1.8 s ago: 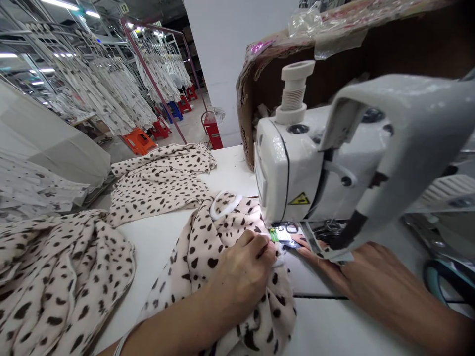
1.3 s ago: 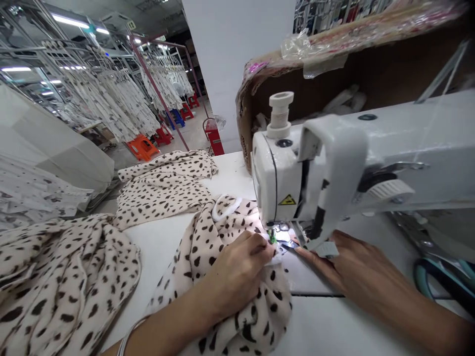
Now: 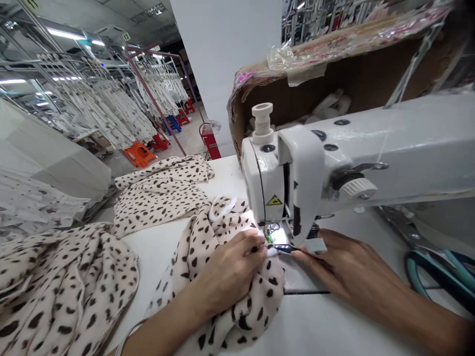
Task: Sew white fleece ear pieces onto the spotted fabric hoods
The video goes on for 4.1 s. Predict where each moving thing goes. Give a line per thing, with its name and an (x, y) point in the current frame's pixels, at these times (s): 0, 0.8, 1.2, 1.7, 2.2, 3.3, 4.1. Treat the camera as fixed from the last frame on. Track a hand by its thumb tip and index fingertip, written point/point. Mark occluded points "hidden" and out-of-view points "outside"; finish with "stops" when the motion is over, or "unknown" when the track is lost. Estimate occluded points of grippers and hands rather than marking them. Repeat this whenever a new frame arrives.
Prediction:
spotted fleece hood with white ears: (219, 275) (218, 268) (218, 271) (215, 275) (203, 293) (202, 354) (205, 350)
red thread snips: (291, 249) (301, 239) (306, 235) (306, 235) (306, 235) (306, 235) (329, 278)
left hand: (261, 254)/(272, 252) (258, 243)/(262, 249) (250, 237)/(259, 247) (248, 240)/(262, 248) (237, 281)/(252, 290) (214, 268)/(217, 258) (212, 287)/(203, 269)
right hand: (300, 249)/(316, 266) (328, 239)/(316, 230) (324, 245)/(310, 232) (318, 242)/(309, 227) (317, 240)/(312, 233) outside (325, 295)/(305, 273)

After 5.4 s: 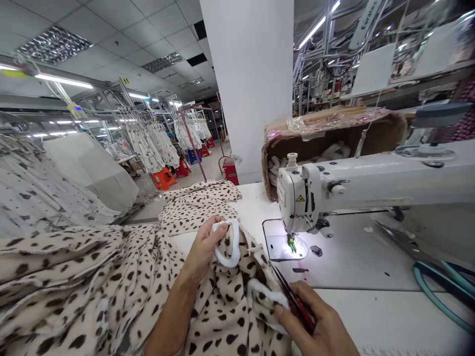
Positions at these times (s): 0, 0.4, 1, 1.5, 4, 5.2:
spotted fleece hood with white ears: (234, 297) (261, 296) (280, 305) (272, 324) (277, 316) (284, 305)
red thread snips: hidden (329, 268) (360, 281) (302, 276) hidden (362, 250)
left hand: (230, 221)/(225, 227) (222, 225)/(220, 225) (252, 241)/(250, 233) (266, 267)/(258, 276) (280, 277)/(266, 287) (281, 274)/(264, 262)

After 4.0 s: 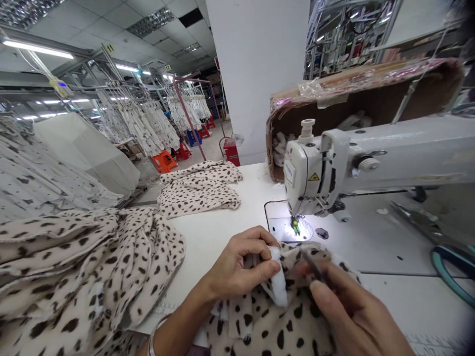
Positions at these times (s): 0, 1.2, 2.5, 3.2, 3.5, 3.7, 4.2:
spotted fleece hood with white ears: (278, 307) (285, 294) (270, 310) (272, 303) (270, 297) (267, 297) (259, 285)
red thread snips: hidden (372, 233) (385, 235) stops
left hand: (282, 265)/(266, 275) (283, 262)/(264, 248) (274, 255)/(273, 248) (273, 252)/(263, 263) (267, 268)/(262, 244) (253, 231)/(243, 225) (276, 232)/(281, 226)

